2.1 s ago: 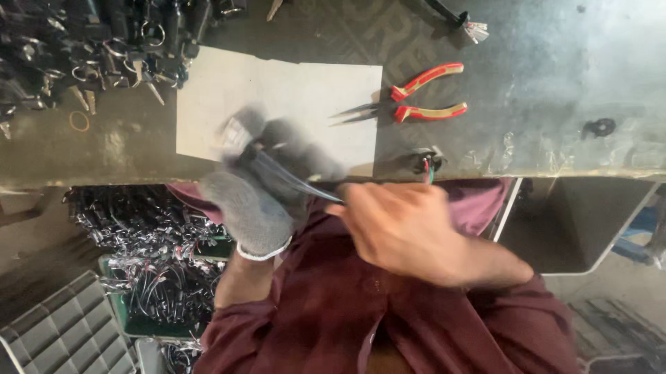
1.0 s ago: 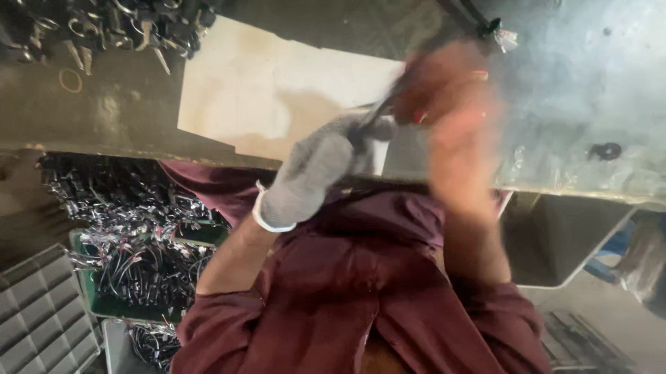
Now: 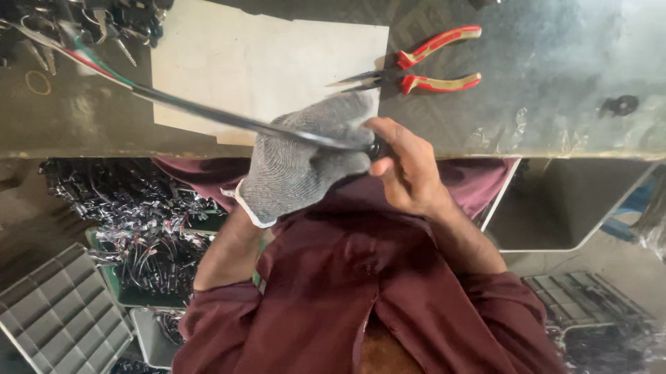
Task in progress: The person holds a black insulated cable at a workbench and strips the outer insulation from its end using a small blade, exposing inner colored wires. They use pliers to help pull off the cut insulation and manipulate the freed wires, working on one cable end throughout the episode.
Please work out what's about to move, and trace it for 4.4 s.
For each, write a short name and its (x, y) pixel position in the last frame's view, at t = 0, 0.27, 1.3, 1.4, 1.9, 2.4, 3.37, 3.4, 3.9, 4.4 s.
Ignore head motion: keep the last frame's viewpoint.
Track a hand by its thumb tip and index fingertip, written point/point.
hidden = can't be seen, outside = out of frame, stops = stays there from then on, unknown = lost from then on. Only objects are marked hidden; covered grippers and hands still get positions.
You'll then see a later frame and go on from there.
red and yellow needle-nose pliers: (406, 73) (406, 73) (406, 73) (406, 73) (406, 73) (406, 73) (406, 114) (402, 118) (397, 120) (399, 137)
black cable with ignition switch: (229, 118) (219, 96) (429, 9) (437, 1) outside outside (455, 59) (452, 56) (399, 34) (425, 45)
left hand: (362, 167)/(354, 127) (366, 148)/(348, 97) (410, 105)/(420, 63) (412, 101)/(418, 51) (410, 92)/(399, 37) (396, 111)/(395, 58) (353, 152)/(363, 103) (353, 152)/(361, 102) (377, 173)/(357, 98) (358, 143)/(337, 106)
right hand: (374, 153)/(371, 120) (374, 148)/(362, 145) (450, 105)/(436, 73) (463, 108)/(435, 63) (440, 122)/(423, 44) (396, 151)/(418, 76) (396, 122)/(400, 110) (390, 122)/(398, 109) (379, 124)/(389, 101) (382, 135)/(402, 121)

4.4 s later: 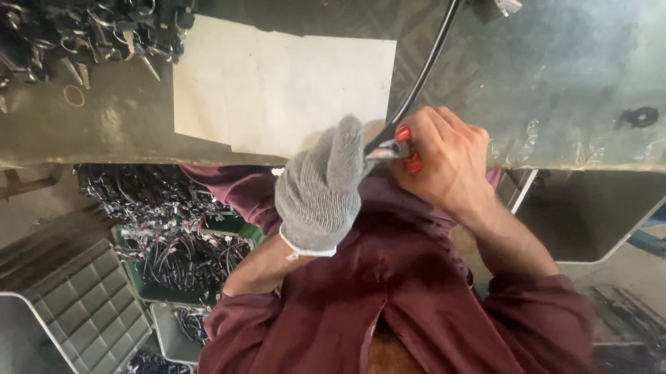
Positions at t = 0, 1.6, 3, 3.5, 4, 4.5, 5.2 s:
red and yellow needle-nose pliers: (408, 149) (402, 81) stops
black cable with ignition switch: hidden hidden hidden hidden hidden (451, 94) (327, 170)
left hand: (366, 154)/(343, 120) (325, 41)/outside unknown

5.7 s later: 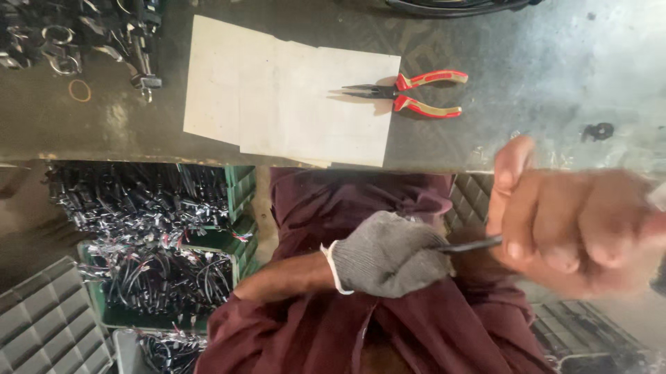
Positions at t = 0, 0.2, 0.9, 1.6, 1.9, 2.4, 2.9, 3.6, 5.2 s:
red and yellow needle-nose pliers: (402, 92) (402, 92) (402, 92) (402, 92) (402, 92) (402, 92) (402, 92) (412, 146) (397, 162)
black cable with ignition switch: (479, 244) (455, 224) (261, 159) (245, 93) (243, 88) (226, 195) (324, 62) (396, 81) (441, 87)
left hand: (445, 264)/(446, 255) (433, 238)/(427, 227) (358, 172)/(343, 142) (372, 169)/(363, 132) (371, 178)/(384, 148) (361, 215)/(366, 194) (361, 158)/(362, 120) (375, 192)/(362, 144) (354, 165)/(347, 124)
right hand: (645, 228)/(567, 266) (661, 251)/(586, 258) (379, 163)/(379, 136) (377, 165)/(366, 153) (367, 171)/(362, 169) (368, 207)/(340, 192) (368, 179)/(382, 129) (396, 151)/(393, 131) (368, 158)/(388, 146)

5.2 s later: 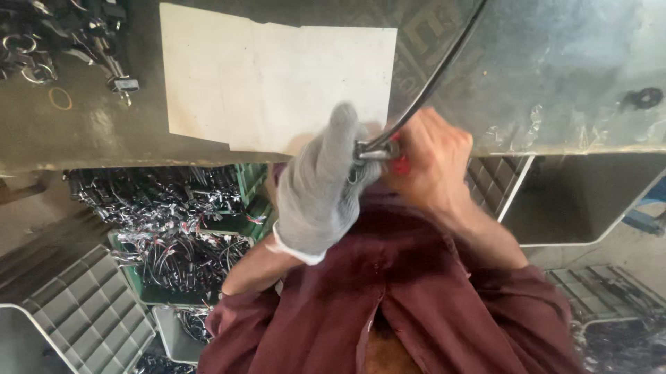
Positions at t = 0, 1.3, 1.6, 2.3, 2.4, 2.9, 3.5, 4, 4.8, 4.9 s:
red and yellow needle-nose pliers: (399, 152) (419, 58) stops
black cable with ignition switch: hidden hidden (401, 50) (327, 178) (360, 180) (459, 246) (318, 147) (222, 101) (208, 116) (239, 87)
left hand: (352, 155)/(338, 114) (345, 103)/(320, 53) (371, 155)/(374, 132) (250, 190)/(305, 162) (320, 182)/(331, 144) (433, 251)/(440, 238) (350, 134)/(336, 114) (351, 145)/(329, 118) (365, 156)/(338, 117) (365, 159)/(339, 109)
right hand: (369, 145)/(390, 130) (466, 19)/(461, 29) (392, 99)/(404, 74) (356, 197)/(369, 186) (357, 195)/(358, 171) outside/(570, 307) (597, 113)/(556, 32) (372, 152)/(368, 120) (369, 146)/(364, 113) (364, 153)/(364, 120)

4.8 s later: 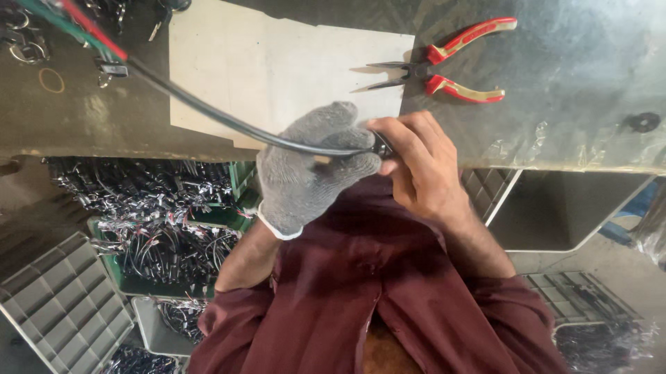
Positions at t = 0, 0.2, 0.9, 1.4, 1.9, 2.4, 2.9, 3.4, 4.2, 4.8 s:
red and yellow needle-nose pliers: (434, 70) (434, 70) (434, 70) (434, 70) (434, 70) (480, 118) (408, 124) (411, 132) (450, 148) (448, 151)
black cable with ignition switch: (213, 112) (248, 84) (253, 87) (243, 155) (292, 40) (453, 57) (457, 72) (449, 75) (467, 87) (477, 90)
left hand: (373, 162)/(348, 122) (372, 166)/(349, 113) (378, 173)/(379, 136) (377, 193)/(383, 179) (331, 120)/(345, 88) (366, 157)/(391, 134) (346, 161)/(350, 114) (386, 193)/(372, 124) (390, 206)/(380, 122) (392, 197)/(384, 127)
right hand: (378, 153)/(376, 120) (372, 159)/(375, 127) (376, 162)/(363, 151) (379, 189)/(356, 171) (364, 161)/(405, 71) (411, 152)/(415, 138) (388, 120)/(397, 107) (389, 132)/(406, 119) (415, 114)/(445, 110) (436, 123)/(461, 131)

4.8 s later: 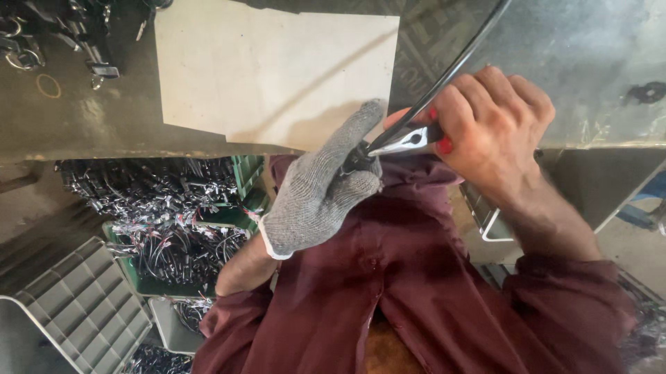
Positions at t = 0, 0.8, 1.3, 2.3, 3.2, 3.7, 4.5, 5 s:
red and yellow needle-nose pliers: (437, 132) (417, 140) (404, 144) (400, 157) (420, 68) stops
black cable with ignition switch: (458, 64) (475, 108) (441, 69) (452, 173) (426, 23) outside stops
black cable with ignition switch: hidden hidden hidden hidden hidden (449, 108) (350, 150) (361, 96)
left hand: (381, 182)/(368, 111) (387, 191)/(381, 124) (379, 175)/(349, 118) (382, 234)/(400, 151) (313, 53)/outside (403, 190)/(404, 143) (306, 126)/(325, 87) (362, 139)/(376, 117)
right hand: (426, 105)/(451, 111) (398, 133)/(417, 123) (378, 135)/(402, 130) (369, 155)/(393, 139) outside (493, 112)/(479, 82) (384, 171)/(403, 165) (470, 142)/(441, 97)

